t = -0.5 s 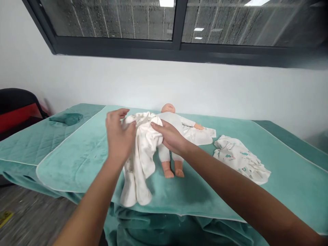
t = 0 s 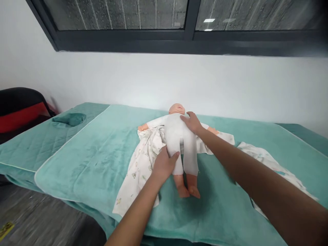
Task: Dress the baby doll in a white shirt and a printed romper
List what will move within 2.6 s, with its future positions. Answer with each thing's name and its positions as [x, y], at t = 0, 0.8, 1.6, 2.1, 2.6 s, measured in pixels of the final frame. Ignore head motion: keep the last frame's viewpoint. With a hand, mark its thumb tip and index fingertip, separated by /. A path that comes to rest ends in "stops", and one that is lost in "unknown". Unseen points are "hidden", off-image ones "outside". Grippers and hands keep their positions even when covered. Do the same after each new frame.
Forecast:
baby doll: [179, 133] [129, 122] [132, 120] stops
white pants with pale green print: [139, 167] [139, 167] [151, 178] [171, 187] [190, 185]
plain white baby shirt: [201, 144] [201, 144] [200, 143] [262, 210] outside
left hand: [178, 152]/[173, 148] [122, 126]/[123, 128] [153, 134]/[158, 136] unknown
right hand: [181, 116]/[186, 112] [138, 107]/[139, 107] [183, 113]/[182, 122] [226, 148]/[204, 139] [253, 159]/[250, 156]

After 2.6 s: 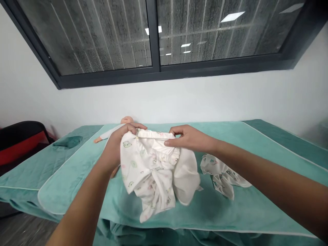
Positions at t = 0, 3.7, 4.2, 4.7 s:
white shirt with teal print: [219, 174] [219, 174] [219, 174] [215, 158]
teal-print romper pants: [237, 178] [237, 178] [237, 178] [211, 128]

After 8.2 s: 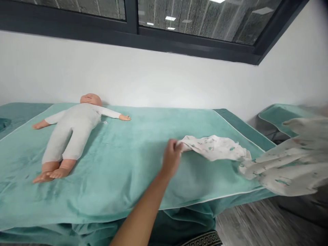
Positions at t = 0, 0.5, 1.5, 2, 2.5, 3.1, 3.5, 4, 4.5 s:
white shirt with teal print: [213, 148] [123, 166] [109, 162] [116, 157] [151, 144] [143, 137] [144, 136] [137, 132] [134, 136]
left hand: [182, 145]/[181, 147] [84, 138]/[81, 136] [110, 146]/[116, 143] [70, 152]/[83, 139] unknown

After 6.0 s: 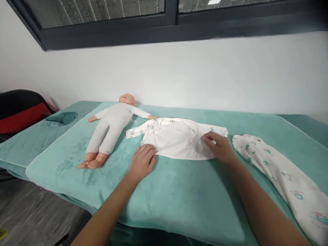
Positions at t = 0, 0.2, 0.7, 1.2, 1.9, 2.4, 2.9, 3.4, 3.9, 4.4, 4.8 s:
baby doll: [116, 119] [116, 119] [116, 119] [116, 119] [116, 119] [116, 119] [116, 119] [116, 119] [116, 119] [111, 119] [118, 106]
white shirt with teal print: [177, 139] [175, 139] [175, 139] [176, 140] [173, 141] [173, 143] [174, 142] [177, 141] [164, 149] stops
left hand: [154, 155]/[157, 153] [152, 157]/[158, 153] [142, 156]/[149, 156] [145, 152]/[147, 151] [127, 148]/[131, 147] [132, 149]/[133, 146] [134, 152]/[138, 148] [136, 154]/[142, 149] [102, 156]/[103, 149] [100, 160]/[97, 159] [109, 163]/[105, 158]
right hand: [204, 139]/[203, 141] [191, 162]/[190, 158] [195, 158]/[196, 161] [166, 140]/[166, 135] [150, 146]/[151, 137] [139, 152]/[137, 142] [151, 142]/[151, 134] [144, 128]/[145, 122] [132, 109]/[138, 107] [113, 103]/[118, 103] [122, 83]/[126, 88]

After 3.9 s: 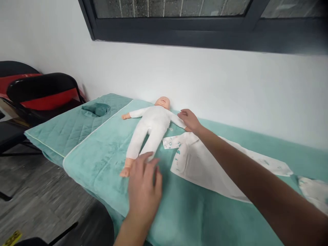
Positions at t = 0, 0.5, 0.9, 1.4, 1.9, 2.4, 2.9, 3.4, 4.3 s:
baby doll: [154, 122] [152, 120] [173, 112] [235, 160] [233, 161] [231, 162] [231, 165] [231, 160] [226, 158]
white shirt with teal print: [210, 167] [210, 167] [210, 167] [210, 167] [196, 158] [195, 160] [193, 161] [197, 161] [248, 183]
left hand: [157, 168]/[160, 161] [141, 166]/[138, 164] [165, 179]/[160, 172] outside/[245, 240] [212, 188]/[212, 184] [188, 143]/[185, 141] [185, 137]/[186, 138] [197, 139]/[198, 145] [237, 142]/[233, 149]
right hand: [177, 115]/[180, 112] [157, 104]/[159, 104] [184, 87]/[181, 92] [245, 133]/[241, 129] unknown

